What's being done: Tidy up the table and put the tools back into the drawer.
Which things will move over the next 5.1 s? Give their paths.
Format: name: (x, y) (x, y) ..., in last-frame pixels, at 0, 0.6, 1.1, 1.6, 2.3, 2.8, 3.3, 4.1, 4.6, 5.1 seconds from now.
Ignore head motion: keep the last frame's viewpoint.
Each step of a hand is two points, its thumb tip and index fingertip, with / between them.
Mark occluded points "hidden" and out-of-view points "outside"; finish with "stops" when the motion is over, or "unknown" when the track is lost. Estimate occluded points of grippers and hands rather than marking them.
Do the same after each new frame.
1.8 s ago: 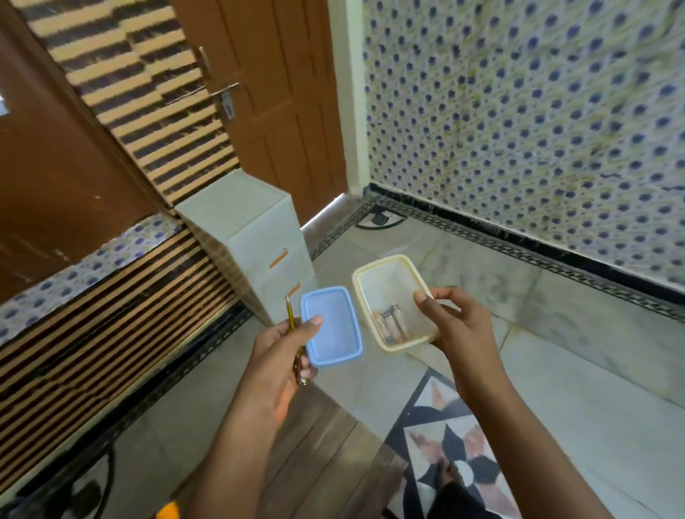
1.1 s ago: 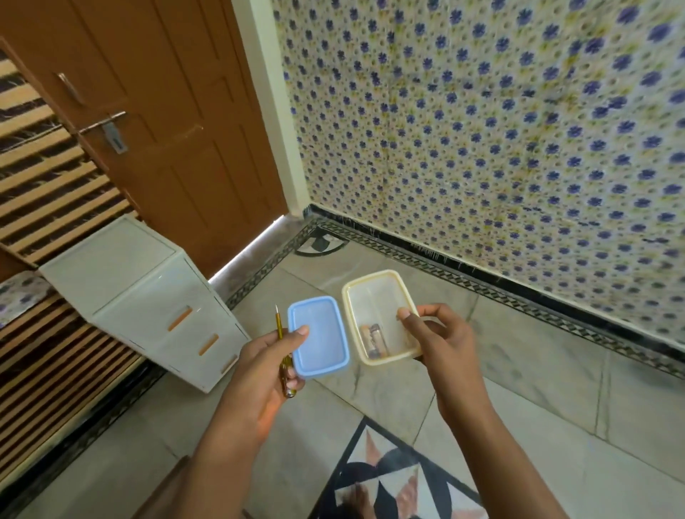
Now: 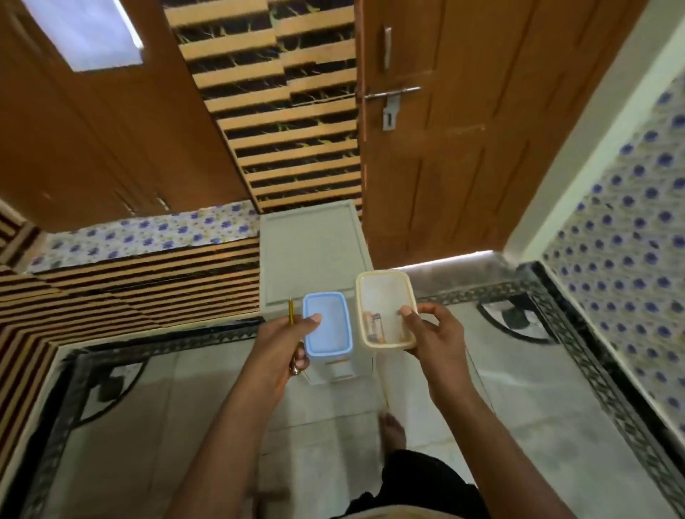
small blue plastic container: (327, 324) (316, 254) (304, 255) (303, 255) (303, 255) (303, 255) (303, 255) (303, 255) (303, 255) (306, 260)
cream plastic container with batteries: (386, 309) (347, 246) (333, 246) (333, 245) (333, 245) (333, 245) (333, 245) (333, 245) (333, 245) (339, 261)
yellow screwdriver: (292, 336) (293, 256) (288, 252) (280, 256) (279, 264) stops
left hand: (319, 320)/(317, 325) (310, 252)/(306, 260) (296, 251)/(294, 262) (280, 258)/(276, 262) (288, 305)/(278, 299) (279, 308)/(276, 298) (278, 311)/(276, 301) (278, 309)/(278, 300) (287, 266)/(280, 263) (295, 268)/(297, 273)
right hand: (406, 309)/(408, 311) (358, 242)/(365, 242) (343, 240)/(351, 244) (341, 247)/(348, 254) (353, 304)/(349, 297) (330, 354)/(329, 336) (327, 370)/(322, 348) (324, 332)/(324, 321) (330, 263)/(345, 262) (353, 267)/(356, 270)

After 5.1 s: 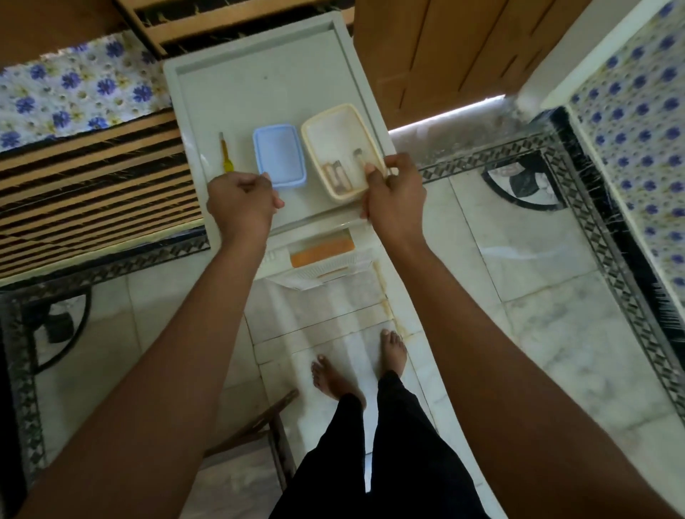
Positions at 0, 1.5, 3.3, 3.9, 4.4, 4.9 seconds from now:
white ribbed drawer flap with orange handle: (319, 245) (319, 245) (319, 245) (319, 245) (320, 249) (332, 276)
left hand: (262, 177)/(269, 186) (308, 273)/(308, 270) unknown
right hand: (374, 166)/(379, 169) (366, 259)/(371, 258) (341, 230)/(339, 201) (343, 231)/(339, 204) (351, 252)/(339, 242) (349, 296)/(368, 308)

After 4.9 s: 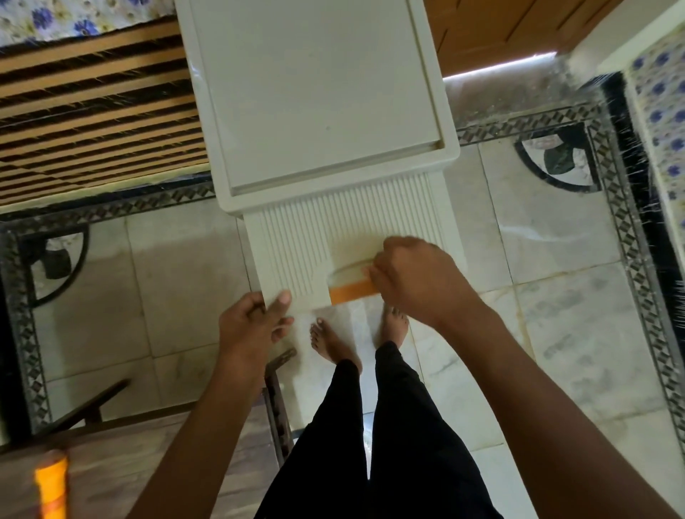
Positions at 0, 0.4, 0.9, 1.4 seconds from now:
white ribbed drawer flap with orange handle: (351, 238) (345, 245) (336, 209) (336, 208)
left hand: (287, 296)/(285, 296) (303, 312)/(294, 305) (307, 223)/(289, 229) (301, 222)/(286, 227)
right hand: (370, 262)/(390, 278) (372, 297)/(376, 293) (377, 226)/(413, 217) (362, 205)/(393, 208)

